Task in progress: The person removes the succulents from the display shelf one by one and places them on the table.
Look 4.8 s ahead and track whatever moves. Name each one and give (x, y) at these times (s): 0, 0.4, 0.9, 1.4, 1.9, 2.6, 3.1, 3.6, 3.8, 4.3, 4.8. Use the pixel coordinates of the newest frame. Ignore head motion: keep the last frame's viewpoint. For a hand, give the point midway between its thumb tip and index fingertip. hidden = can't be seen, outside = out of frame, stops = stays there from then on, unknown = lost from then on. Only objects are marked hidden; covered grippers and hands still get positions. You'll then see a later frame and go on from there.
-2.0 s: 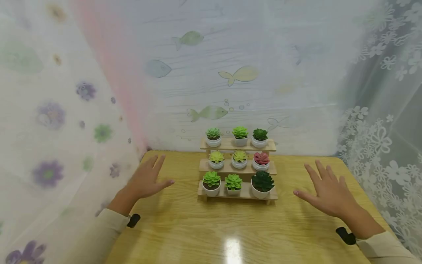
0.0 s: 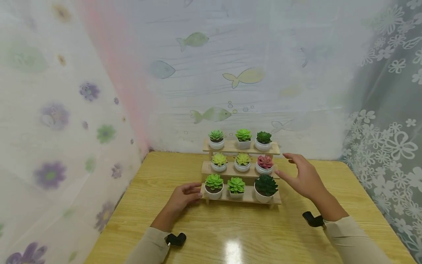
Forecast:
small dark green succulent in round white pot: (263, 141) (263, 141) (263, 141) (263, 140) (264, 140) (265, 143) (259, 152) (246, 167) (243, 172) (233, 189) (220, 205)
right hand: (277, 162) (273, 149) (265, 143) (263, 142) (263, 143) (264, 147) (257, 157) (245, 170) (240, 173) (229, 190) (218, 207)

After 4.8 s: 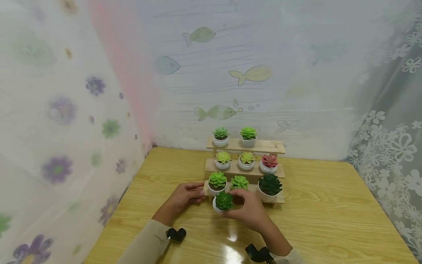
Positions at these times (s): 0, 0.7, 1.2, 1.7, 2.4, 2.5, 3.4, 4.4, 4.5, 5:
small dark green succulent in round white pot: (223, 202) (212, 212) (206, 214) (204, 212) stops
right hand: (221, 205) (209, 215) (203, 216) (202, 215) (201, 215) (201, 214) (202, 210) (212, 193) (214, 188) (226, 164)

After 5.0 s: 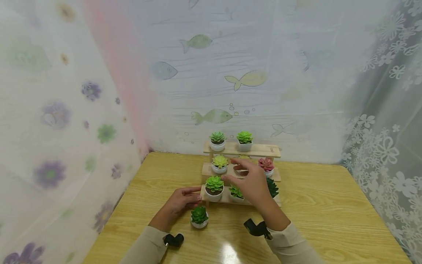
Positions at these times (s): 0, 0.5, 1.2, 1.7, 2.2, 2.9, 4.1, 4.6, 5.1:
bright green succulent in square white pot: (245, 141) (245, 141) (245, 141) (245, 140) (245, 140) (245, 140) (243, 151) (239, 163) (235, 177)
right hand: (223, 167) (231, 152) (241, 137) (242, 137) (242, 138) (243, 137) (243, 150) (238, 163) (234, 177)

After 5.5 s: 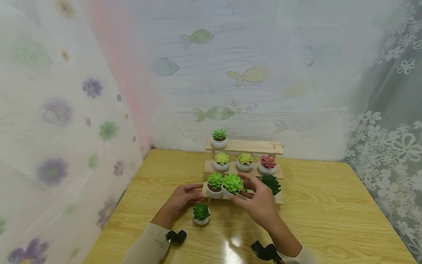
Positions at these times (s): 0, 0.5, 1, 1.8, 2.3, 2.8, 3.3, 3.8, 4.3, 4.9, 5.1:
bright green succulent in square white pot: (232, 186) (227, 199) (224, 209) (222, 215) stops
right hand: (232, 185) (228, 198) (225, 208) (222, 214) (221, 214) (219, 216) (221, 216) (219, 217) (220, 214) (223, 209) (224, 205)

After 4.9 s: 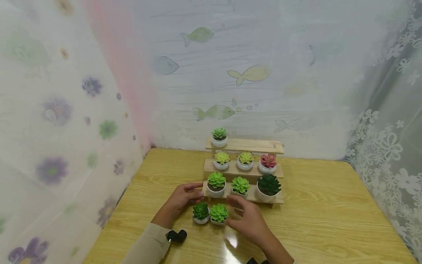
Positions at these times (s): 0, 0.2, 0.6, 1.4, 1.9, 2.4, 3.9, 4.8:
right hand: (223, 208) (224, 204) (225, 193) (231, 160) (225, 147) (224, 141) (216, 138) (217, 137)

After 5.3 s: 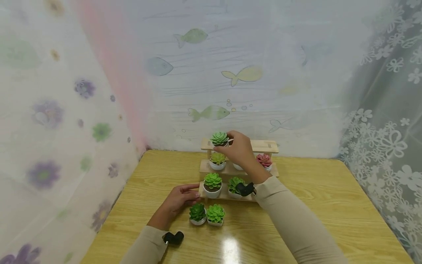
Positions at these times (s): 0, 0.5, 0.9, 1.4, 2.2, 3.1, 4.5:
pale mint succulent in round white pot: (220, 141) (225, 155) (232, 166) (238, 180) (244, 203) (243, 223) (239, 222)
right hand: (216, 143) (223, 155) (228, 166) (235, 181) (240, 203) (239, 225) (236, 224)

